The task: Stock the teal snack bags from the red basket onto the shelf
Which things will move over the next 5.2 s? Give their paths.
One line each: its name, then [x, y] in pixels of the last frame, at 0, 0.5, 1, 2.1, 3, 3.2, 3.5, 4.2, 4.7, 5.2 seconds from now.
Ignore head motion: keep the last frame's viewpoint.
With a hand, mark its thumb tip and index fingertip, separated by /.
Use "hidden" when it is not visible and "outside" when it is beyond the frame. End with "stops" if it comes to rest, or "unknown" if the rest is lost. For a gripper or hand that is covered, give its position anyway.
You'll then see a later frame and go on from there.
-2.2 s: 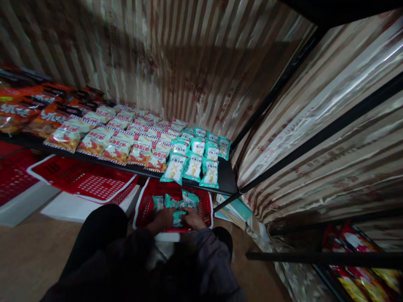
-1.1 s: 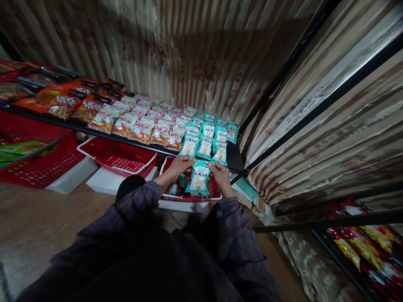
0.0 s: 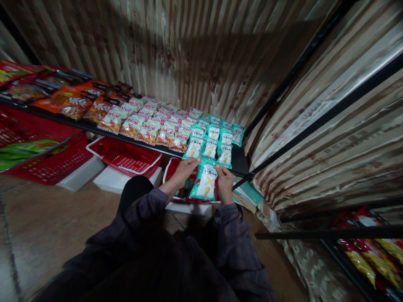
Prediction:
teal snack bag: [206, 180] [208, 181] [200, 167] [208, 172] [203, 179] [202, 179] [202, 180] [200, 173] [196, 171] [197, 172]
left hand: [203, 159]/[199, 166] [206, 165]/[202, 172] [196, 151]/[194, 158] [204, 162]/[201, 167] [200, 177]/[198, 175] [199, 178]/[197, 174] [198, 178]/[197, 176] [196, 177]/[193, 177] [193, 174]/[190, 173] unknown
right hand: [217, 165]/[215, 173] [216, 164]/[217, 173] [216, 180]/[211, 182] [200, 183]/[203, 182] [221, 169]/[218, 170] [218, 168]/[217, 170] [218, 167]/[217, 170] [216, 165]/[213, 169] [205, 182]/[206, 180] [208, 184]/[207, 180]

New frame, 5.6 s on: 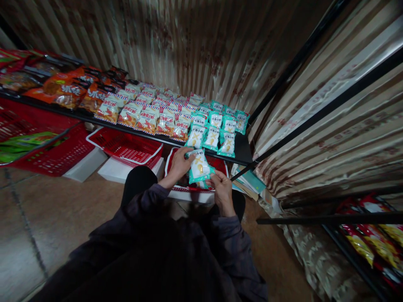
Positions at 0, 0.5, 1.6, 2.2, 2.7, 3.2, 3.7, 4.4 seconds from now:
left hand: [194, 155]/[195, 151] [197, 156]/[197, 156] [185, 150]/[187, 150] [190, 150]/[193, 150] [193, 151]/[191, 152] [192, 151]/[189, 153] stops
right hand: [209, 173]/[210, 171] [206, 179]/[199, 173] [201, 185]/[204, 177] [203, 179]/[206, 180] [205, 181]/[207, 181] [202, 186]/[204, 185] [215, 181]/[211, 181] [209, 182]/[209, 180]

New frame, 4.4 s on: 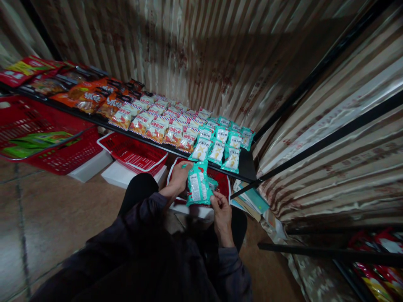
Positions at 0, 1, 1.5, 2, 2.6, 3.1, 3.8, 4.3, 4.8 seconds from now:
teal snack bag: [199, 185] [199, 186] [206, 180] [205, 182] [204, 186] stops
left hand: [195, 164]/[191, 165] [201, 169]/[200, 169] [199, 165]/[197, 164] [198, 165]/[197, 166] [200, 166]/[198, 168] [201, 167]/[199, 169] [196, 171]/[197, 173] stops
right hand: [212, 197]/[211, 194] [213, 198]/[210, 196] [223, 195]/[219, 192] [224, 196]/[219, 189] [224, 197]/[218, 187] [224, 198]/[217, 189] [210, 204]/[208, 189] [211, 204]/[208, 190] [215, 204]/[214, 187]

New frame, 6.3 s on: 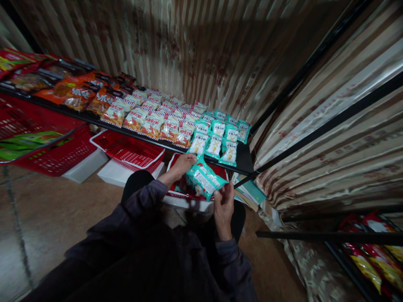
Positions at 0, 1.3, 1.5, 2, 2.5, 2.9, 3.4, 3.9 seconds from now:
right hand: [217, 193]/[230, 183] [217, 193]/[220, 192] [216, 194]/[217, 194] [209, 198]/[203, 198] [205, 199]/[199, 198] [204, 199]/[197, 197] [206, 200]/[199, 199] [211, 193]/[215, 189]

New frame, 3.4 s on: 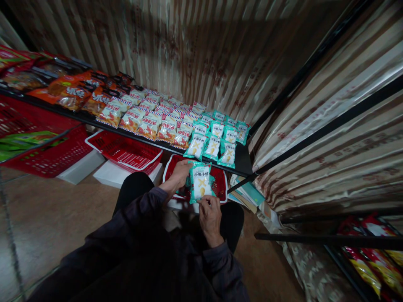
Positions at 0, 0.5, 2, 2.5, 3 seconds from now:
teal snack bag: [201, 182] [199, 182] [239, 156] [244, 145] [248, 136]
left hand: [196, 164]/[195, 165] [195, 163]/[193, 164] [242, 140]/[233, 145] [243, 132]/[241, 133] [247, 135]/[243, 125]
right hand: [204, 203]/[197, 202] [208, 196]/[213, 192] [244, 168]/[248, 162] [248, 153]/[250, 151] [249, 146]/[250, 144]

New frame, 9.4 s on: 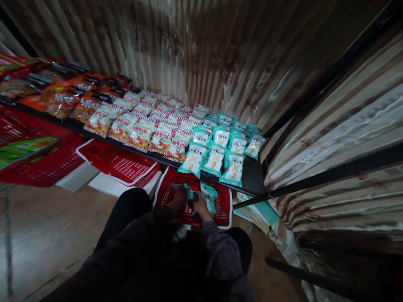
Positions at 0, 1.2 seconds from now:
teal snack bag: [189, 195] [185, 211]
right hand: [193, 201]/[193, 192] [205, 205]/[204, 200]

